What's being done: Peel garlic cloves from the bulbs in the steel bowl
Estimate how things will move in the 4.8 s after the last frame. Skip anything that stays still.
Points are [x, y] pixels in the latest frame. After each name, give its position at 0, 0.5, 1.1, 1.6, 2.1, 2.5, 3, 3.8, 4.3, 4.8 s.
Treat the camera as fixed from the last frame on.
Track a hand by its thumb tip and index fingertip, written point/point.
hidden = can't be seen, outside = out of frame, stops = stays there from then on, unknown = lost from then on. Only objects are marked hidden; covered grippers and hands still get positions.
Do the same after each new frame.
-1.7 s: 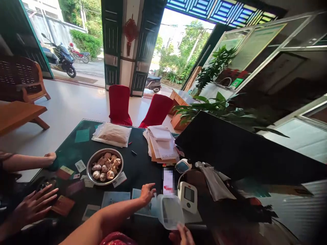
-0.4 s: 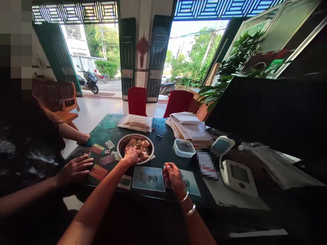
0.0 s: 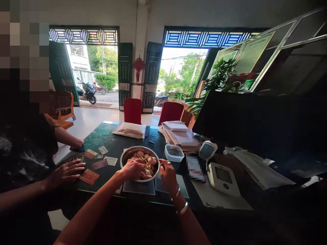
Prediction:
garlic bulb: hidden hidden [147, 155] [144, 155] [144, 156] [144, 158] [143, 161] [142, 165] stops
left hand: [144, 175]/[146, 168] [131, 160]/[134, 157] [145, 154]/[148, 154] [146, 159]/[146, 154] [144, 160]/[145, 155] [145, 162]/[146, 157] unknown
right hand: [160, 165]/[158, 160] [153, 163]/[149, 157] [149, 157]/[145, 152] [146, 155]/[145, 153] [148, 156]/[144, 153] [149, 152]/[146, 154] [150, 146]/[148, 149] [147, 149]/[146, 152] [146, 152]/[145, 155] [146, 151]/[145, 154]

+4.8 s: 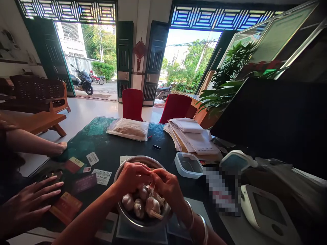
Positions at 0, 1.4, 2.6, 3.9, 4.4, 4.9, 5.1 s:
garlic clove: [152, 173] [152, 174] [151, 175] [147, 167] [150, 171] [151, 174] [152, 175]
left hand: [152, 179]/[152, 176] [152, 180]/[151, 177] [153, 180]/[151, 177] [147, 167]/[149, 163] [150, 179]/[150, 173] [152, 181]/[152, 176] [152, 181]/[152, 175]
right hand: [152, 173]/[149, 176] [152, 174]/[152, 180] [152, 175]/[150, 179] [157, 168]/[159, 173] [151, 173]/[149, 172] [151, 175]/[150, 178] [152, 175]/[152, 177]

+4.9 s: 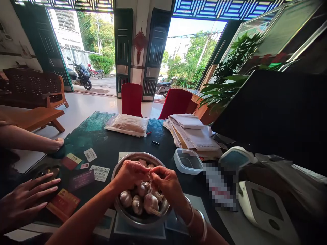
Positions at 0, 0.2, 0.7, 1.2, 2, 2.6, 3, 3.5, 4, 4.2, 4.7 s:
garlic clove: [150, 171] [151, 173] [145, 165] [150, 169] [150, 170] [150, 170] [151, 172] [147, 166] [151, 170] stops
left hand: [151, 178]/[151, 173] [150, 178]/[151, 172] [145, 165]/[148, 161] [150, 174]/[151, 169] [151, 174]/[152, 169] [151, 176]/[152, 170] [152, 177]/[152, 173] [148, 168]/[148, 165] [152, 176]/[151, 171] [149, 170]/[150, 166] [151, 174]/[150, 170]
right hand: [150, 173]/[149, 175] [150, 172]/[150, 175] [154, 168]/[155, 172] [150, 170]/[150, 174] [150, 170]/[151, 175] [150, 170]/[150, 175] [151, 172]/[151, 176] [153, 168]/[153, 172] [151, 170]/[150, 173] [151, 170]/[151, 174] [151, 171]/[149, 172]

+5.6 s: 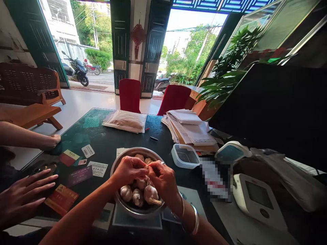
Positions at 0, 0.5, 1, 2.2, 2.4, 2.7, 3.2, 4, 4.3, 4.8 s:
left hand: [149, 171]/[148, 170] [148, 166]/[146, 163] [144, 160]/[147, 156] [145, 160]/[146, 160] [145, 162]/[147, 161] [146, 165]/[149, 163] [146, 169]/[151, 164] [145, 164]/[146, 162] [145, 166]/[148, 164] [145, 169]/[148, 166]

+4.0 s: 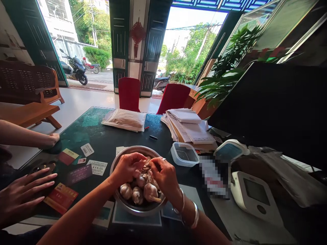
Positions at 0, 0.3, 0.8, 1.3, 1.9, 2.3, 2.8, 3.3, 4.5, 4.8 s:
left hand: [145, 162]/[146, 160] [145, 164]/[148, 162] [145, 167]/[148, 164] [146, 164]/[149, 163] [146, 168]/[149, 159] [145, 163]/[149, 157] [145, 163]/[148, 155] [145, 166]/[149, 154] [147, 167]/[150, 161] [144, 161]/[147, 159]

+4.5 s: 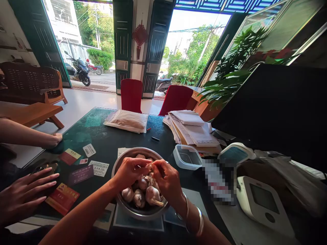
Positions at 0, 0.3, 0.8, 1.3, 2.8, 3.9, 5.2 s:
garlic clove: [150, 165] [146, 163] [147, 165] [148, 167] [144, 166] [145, 166] [183, 155]
left hand: [150, 169]/[152, 163] [146, 163]/[149, 161] [148, 168]/[146, 165] [149, 170]/[147, 169] [139, 167]/[142, 166] [140, 166]/[146, 159] [132, 157]/[136, 155]

